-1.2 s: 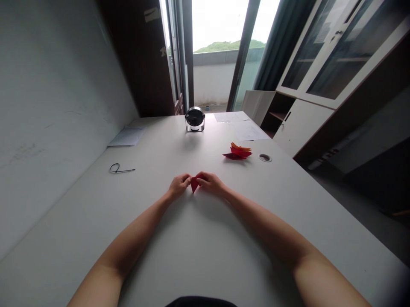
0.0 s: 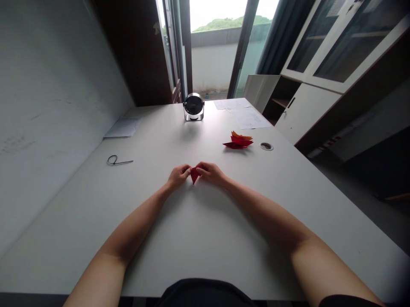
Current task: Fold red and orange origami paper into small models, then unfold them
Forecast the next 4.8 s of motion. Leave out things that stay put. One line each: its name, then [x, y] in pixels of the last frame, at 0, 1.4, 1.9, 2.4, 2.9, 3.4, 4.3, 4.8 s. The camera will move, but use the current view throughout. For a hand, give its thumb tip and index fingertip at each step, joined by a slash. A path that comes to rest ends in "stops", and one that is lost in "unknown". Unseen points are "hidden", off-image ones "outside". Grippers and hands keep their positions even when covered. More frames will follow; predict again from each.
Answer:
left hand: [192, 169]/[193, 173] [191, 167]/[193, 168] [195, 169]/[193, 163] [191, 167]/[193, 166] [193, 167]/[193, 165] [193, 169]/[196, 168] [193, 171]/[195, 172] [192, 172]/[192, 174]

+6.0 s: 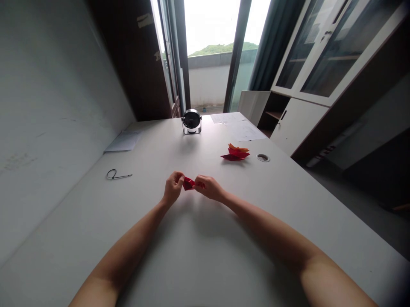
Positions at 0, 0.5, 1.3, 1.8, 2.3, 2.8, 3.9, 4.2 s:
red origami paper boat: [188, 183] [188, 180] [190, 180] [192, 181] [193, 184] [193, 185] [192, 181] [209, 167]
left hand: [184, 177]/[184, 178] [180, 174]/[180, 175] [182, 177]/[183, 178] [186, 183]/[191, 181] [190, 185]/[191, 186] [192, 187]/[191, 189] [183, 183]/[187, 184] [179, 179]/[183, 178]
right hand: [196, 187]/[197, 188] [196, 185]/[197, 187] [197, 185]/[197, 185] [198, 182]/[198, 184] [196, 186]/[195, 185] [195, 187]/[198, 188] [201, 183]/[206, 186] [216, 173]/[220, 176]

